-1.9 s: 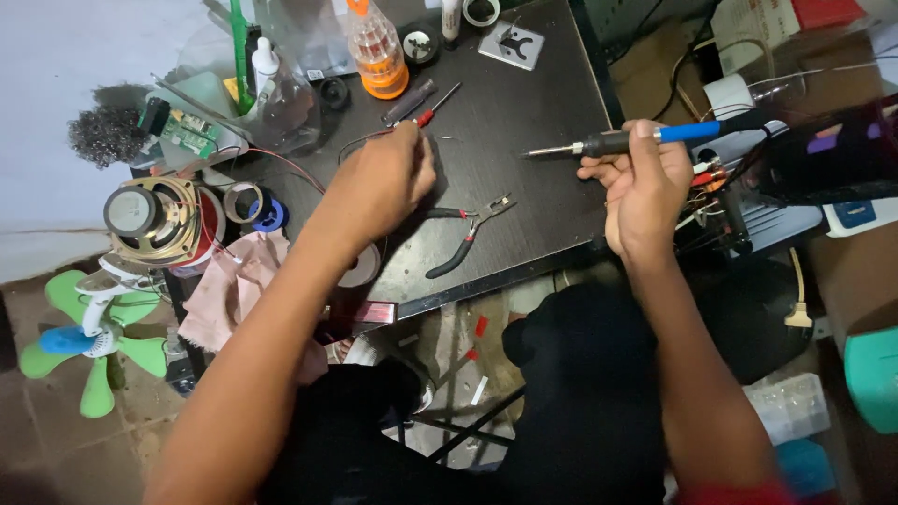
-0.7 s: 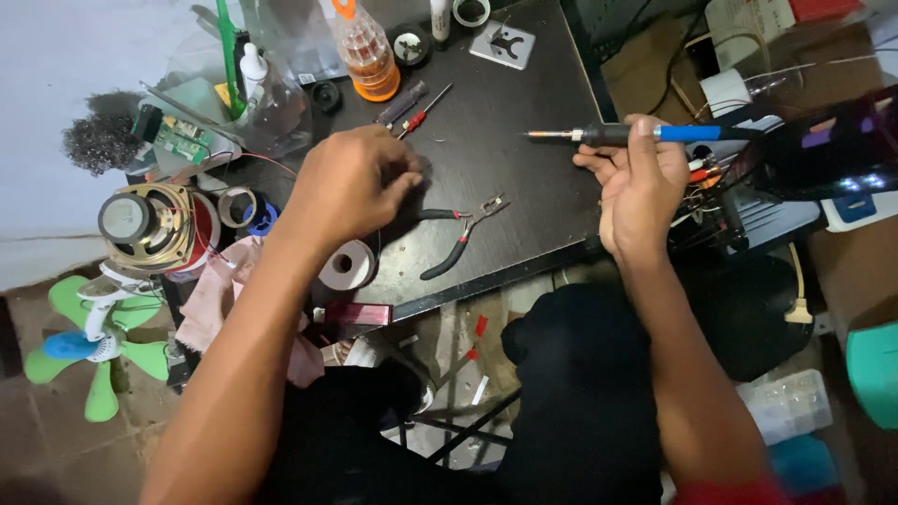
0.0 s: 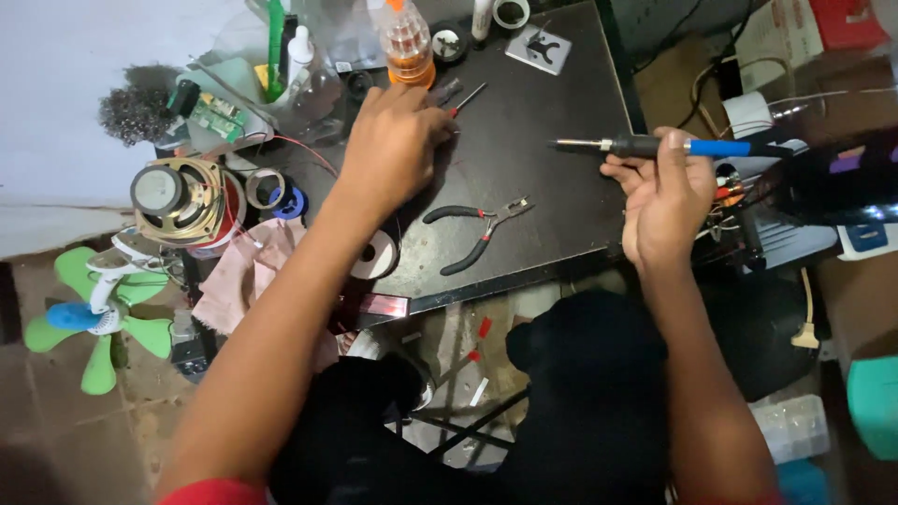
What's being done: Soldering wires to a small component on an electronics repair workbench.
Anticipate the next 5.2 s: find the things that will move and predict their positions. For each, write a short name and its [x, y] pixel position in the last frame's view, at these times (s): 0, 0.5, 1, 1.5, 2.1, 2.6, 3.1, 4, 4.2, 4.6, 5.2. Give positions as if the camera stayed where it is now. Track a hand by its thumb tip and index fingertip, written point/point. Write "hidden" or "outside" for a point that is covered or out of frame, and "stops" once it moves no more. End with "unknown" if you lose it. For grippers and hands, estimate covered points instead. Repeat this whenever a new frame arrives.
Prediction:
blue-handled soldering iron: [651, 146] [634, 143] [626, 134] [626, 132] [604, 107] [601, 108] [595, 107] stops
small red-handled screwdriver: [455, 111] [455, 111] [455, 110] [459, 108] [485, 107] [460, 96] stops
left hand: [432, 137]/[447, 131] [442, 150]/[448, 145] [464, 169]/[462, 166] [488, 166]/[483, 164] [474, 153]/[487, 162] stops
right hand: [672, 135]/[657, 134] [653, 129]/[639, 129] [652, 119]/[631, 121] [652, 117]/[631, 118] [614, 78]/[608, 95] [610, 80]/[604, 94] [604, 80]/[597, 95] stops

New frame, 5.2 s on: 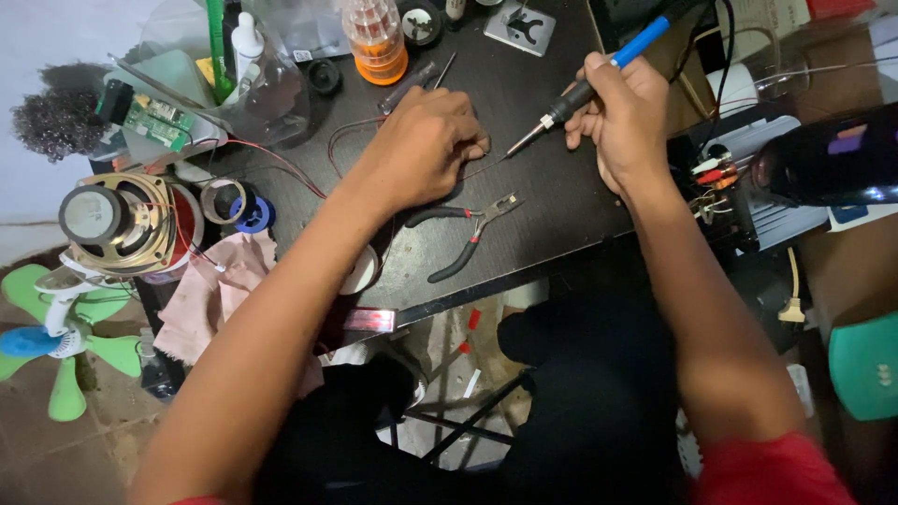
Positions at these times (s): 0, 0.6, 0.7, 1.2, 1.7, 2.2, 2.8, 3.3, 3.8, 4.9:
blue-handled soldering iron: [585, 88] [583, 88] [584, 88] [584, 88] [586, 88] [585, 89] [584, 89] [583, 89] [584, 88] [561, 79]
right hand: [589, 59]/[585, 75] [588, 59]/[582, 76] [588, 58]/[583, 77] [587, 58]/[581, 75] [597, 54]/[590, 74] [589, 58]/[586, 76] [587, 57]/[581, 79] [589, 57]/[585, 75] [590, 57]/[586, 76] [563, 38]/[561, 57]

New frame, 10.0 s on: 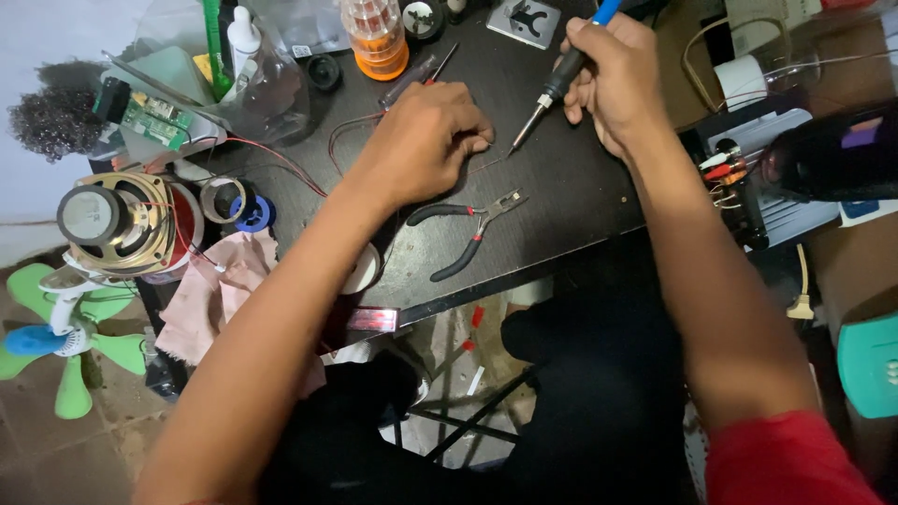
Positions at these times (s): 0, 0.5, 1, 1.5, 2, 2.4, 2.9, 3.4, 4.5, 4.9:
blue-handled soldering iron: [568, 67] [593, 64] [629, 70] [700, 65] [710, 196] [661, 199] [649, 233] stops
short red wire: [480, 167] [486, 168] [486, 165] [492, 148] [513, 224] [480, 209] [470, 205] [468, 203] stops
left hand: [474, 140]/[482, 147] [465, 177]/[458, 176] [460, 160]/[453, 171] [460, 154]/[474, 114] [483, 240]/[511, 218] [462, 227]/[477, 222] [455, 228]/[463, 215] [453, 227]/[462, 214] [449, 222]/[457, 216] [449, 221]/[455, 211]
right hand: [569, 26]/[566, 53] [599, 24]/[591, 51] [646, 27]/[626, 56] [752, 24]/[708, 47] [737, 194]/[729, 171] [672, 210]/[661, 174] [663, 260]/[657, 215] [650, 256]/[647, 213] [645, 247]/[638, 210] [652, 250]/[646, 204]

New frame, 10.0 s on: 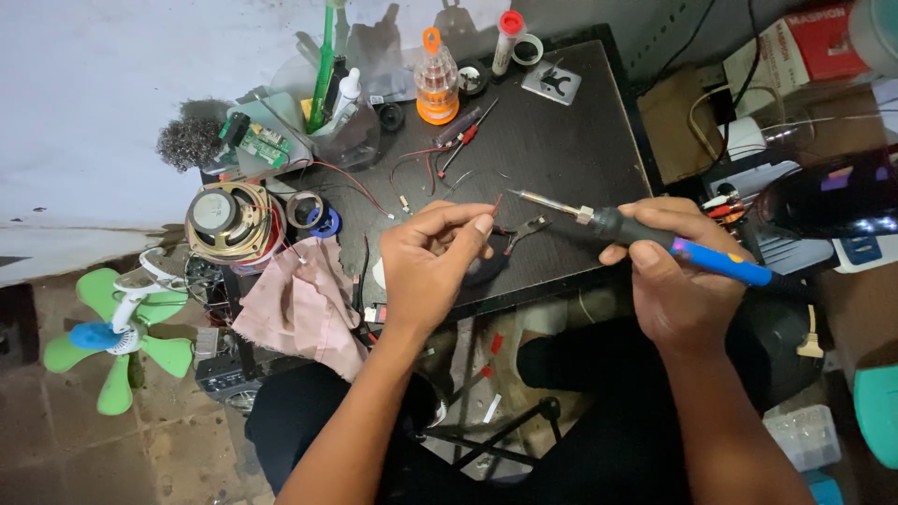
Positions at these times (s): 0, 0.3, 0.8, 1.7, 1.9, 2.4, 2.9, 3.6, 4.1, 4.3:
blue-handled soldering iron: [636, 233] [633, 234] [642, 229] [726, 200] stops
short red wire: [497, 203] [496, 203] [495, 202] [513, 191] hidden hidden hidden hidden hidden hidden
left hand: [485, 219]/[491, 214] [485, 221]/[492, 215] [483, 219]/[488, 213] [492, 191]/[497, 190] [486, 200]/[497, 198] [510, 204]/[523, 192] [512, 203]/[528, 186] [525, 192]/[533, 178] [489, 175]/[507, 160] [464, 165]/[476, 155]
right hand: [635, 246]/[633, 218] [631, 245]/[632, 219] [636, 237]/[634, 215] [733, 209]/[737, 179] [738, 209]/[742, 179] [741, 212]/[742, 180] stops

